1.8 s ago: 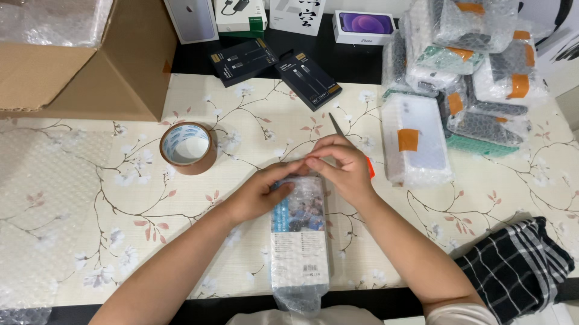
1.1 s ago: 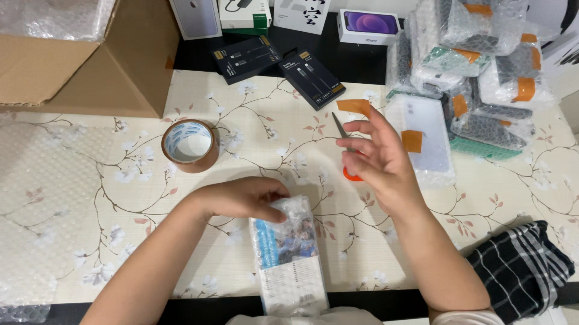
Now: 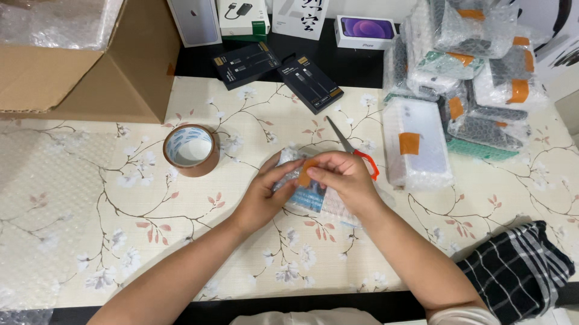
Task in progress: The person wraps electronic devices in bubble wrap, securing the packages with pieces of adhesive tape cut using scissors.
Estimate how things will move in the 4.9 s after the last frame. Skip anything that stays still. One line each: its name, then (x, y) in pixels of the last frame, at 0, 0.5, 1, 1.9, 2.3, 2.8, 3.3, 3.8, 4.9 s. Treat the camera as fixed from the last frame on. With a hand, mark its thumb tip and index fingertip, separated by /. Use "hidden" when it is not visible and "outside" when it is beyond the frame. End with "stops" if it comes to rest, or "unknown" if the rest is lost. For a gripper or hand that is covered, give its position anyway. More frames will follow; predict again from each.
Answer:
bubble-wrapped blue and white box: (321, 196) (322, 199) (323, 195) (314, 157) (314, 161) (314, 161) (315, 161) (314, 161) (295, 126)
piece of brown tape: (307, 172) (302, 178) (310, 166) (301, 159) (306, 159) (297, 165) (295, 160) hidden (270, 142)
left hand: (296, 183)/(302, 159) (300, 195)/(298, 155) (306, 197)/(303, 160) (282, 170)/(264, 129) (284, 174)/(275, 135) (289, 178)/(281, 136) (288, 178)/(277, 136) (281, 172)/(273, 132) (260, 162)/(221, 121)
right hand: (306, 172)/(306, 162) (304, 180)/(302, 168) (308, 172)/(308, 162) (303, 162)/(306, 152) (304, 164)/(305, 153) (296, 165)/(296, 156) (296, 161)/(314, 135) (280, 197)/(279, 158) (309, 172)/(330, 148)

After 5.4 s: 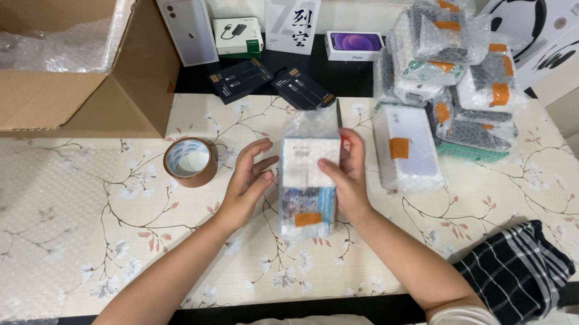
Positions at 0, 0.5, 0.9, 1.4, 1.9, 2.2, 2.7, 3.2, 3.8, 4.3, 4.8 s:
bubble-wrapped blue and white box: (309, 181) (298, 214) (301, 223) (295, 224) (294, 216) (293, 225) (290, 227) (288, 228) (279, 212) (281, 209) (281, 208)
piece of brown tape: (308, 218) (299, 248) (294, 255) (291, 255) (294, 249) (303, 295) (301, 300) (303, 309) (284, 245) (287, 237) (277, 239)
left hand: (272, 172)/(270, 145) (281, 190)/(287, 183) (290, 206)/(285, 163) (278, 194)/(275, 161) (280, 209)/(269, 144) (284, 173)/(270, 139) (280, 180)/(281, 161) (286, 323)/(291, 293) (286, 250)/(281, 239) (287, 256)/(277, 218) (272, 259)/(269, 226)
right hand: (322, 162)/(342, 131) (315, 203)/(318, 179) (317, 205)/(326, 165) (296, 215)/(300, 191) (306, 197)/(299, 187) (298, 173)/(293, 162) (287, 179)/(283, 172) (287, 180)/(285, 171) (291, 256)/(292, 246) (294, 241)/(292, 231) (291, 245)/(282, 240)

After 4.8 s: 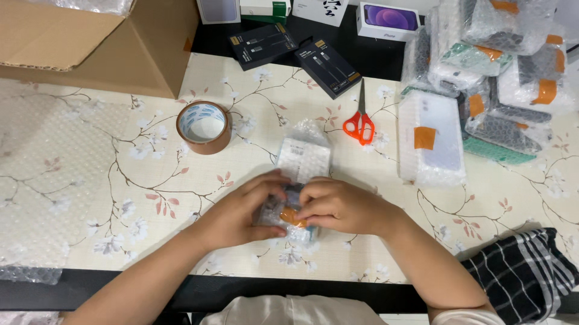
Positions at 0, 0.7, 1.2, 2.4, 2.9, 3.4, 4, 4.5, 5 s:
bubble-wrapped blue and white box: (299, 185) (303, 184) (303, 185) (300, 179) (302, 178) (304, 174) (306, 177) (310, 210) (316, 214)
piece of brown tape: (290, 217) (291, 213) (295, 196) (312, 171) (307, 177) (305, 176) (302, 172) (310, 169) (292, 191)
left hand: (284, 236)/(285, 202) (305, 229)/(287, 179) (305, 233)/(289, 179) (273, 256)/(284, 188) (286, 209)/(283, 203) (285, 195)/(277, 191) (290, 197)/(287, 195) (279, 212)/(283, 205) (285, 215)/(285, 203)
right hand: (304, 223)/(296, 218) (298, 217)/(300, 219) (301, 185)/(299, 187) (325, 161)/(316, 160) (318, 166)/(310, 166) (316, 168)/(308, 166) (316, 165)/(309, 163) (324, 171)/(317, 165) (303, 189)/(298, 184)

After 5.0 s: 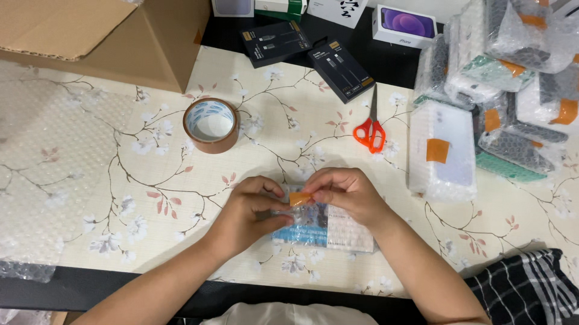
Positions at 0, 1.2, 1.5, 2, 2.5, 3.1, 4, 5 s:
bubble-wrapped blue and white box: (322, 223) (320, 216) (319, 216) (320, 218) (321, 217) (322, 216) (325, 206) (327, 206)
piece of brown tape: (299, 198) hidden hidden (297, 224) (299, 215) hidden hidden (303, 204)
left hand: (290, 222)/(291, 209) (290, 224)/(291, 205) (290, 225)/(290, 205) (289, 228)/(288, 205) (290, 226)/(287, 207) (291, 226)/(291, 205) (288, 216)/(289, 181) (289, 215)/(301, 193)
right hand: (312, 196)/(306, 191) (308, 229)/(294, 218) (300, 228)/(293, 217) (304, 227)/(292, 220) (308, 219)/(310, 220) (311, 248)/(289, 222) (295, 247)/(292, 200) (310, 212)/(313, 204)

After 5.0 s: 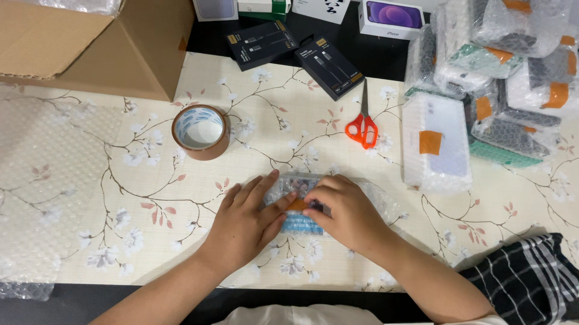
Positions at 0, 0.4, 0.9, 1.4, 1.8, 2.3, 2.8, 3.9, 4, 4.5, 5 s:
bubble-wrapped blue and white box: (321, 205) (319, 202) (312, 199) (301, 206) (301, 235) (308, 235) (300, 228) (301, 251) stops
piece of brown tape: (298, 205) (300, 211) (304, 220) (298, 239) (302, 274) (311, 271) (302, 259) (303, 278) stops
roll of brown tape: (201, 132) (201, 132) (201, 132) (201, 132) (201, 132) (201, 132) (201, 132) (286, 144) (303, 158) (292, 178) (304, 177)
left hand: (284, 217)/(294, 194) (296, 228)/(293, 188) (289, 213)/(283, 175) (284, 148)/(284, 145) (292, 177)/(284, 149) (302, 182)/(306, 169) (292, 174)/(299, 166) (264, 178)/(272, 169) (281, 190)/(288, 183) (286, 180)/(294, 163) (290, 210)/(288, 213)
right hand: (305, 212)/(307, 204) (292, 253)/(292, 192) (345, 174)/(357, 171) (329, 163)/(324, 153) (313, 175)/(311, 163) (317, 173)/(316, 163) (306, 176)/(305, 161) (328, 176)/(337, 134) (331, 182)/(341, 144) (297, 207)/(308, 173) (338, 185)/(333, 144)

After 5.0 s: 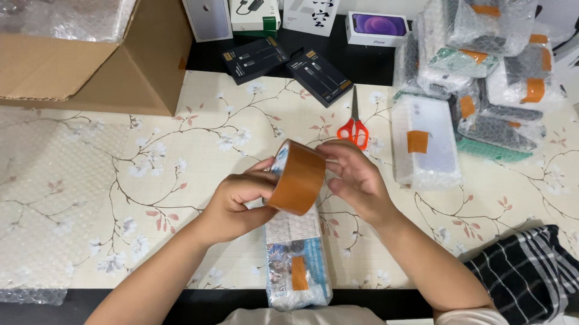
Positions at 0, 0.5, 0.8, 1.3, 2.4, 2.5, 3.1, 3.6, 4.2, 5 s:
roll of brown tape: (295, 177) (299, 208) (305, 183) (292, 173) (285, 186) stops
left hand: (284, 208)/(281, 211) (280, 203)/(266, 218) (260, 182)/(259, 151) (286, 193)/(295, 176) (295, 208)/(288, 209) (295, 209)/(287, 209) (297, 210)/(290, 209) (292, 203)/(289, 204) (293, 206)/(290, 207) (292, 200)/(289, 203)
right hand: (327, 183)/(321, 146) (313, 233)/(307, 163) (302, 215)/(316, 178) (281, 227)/(298, 179) (301, 202)/(298, 201) (301, 201)/(299, 201) (303, 201)/(302, 203) (308, 197)/(298, 197) (301, 203)/(298, 198) (309, 200)/(296, 193)

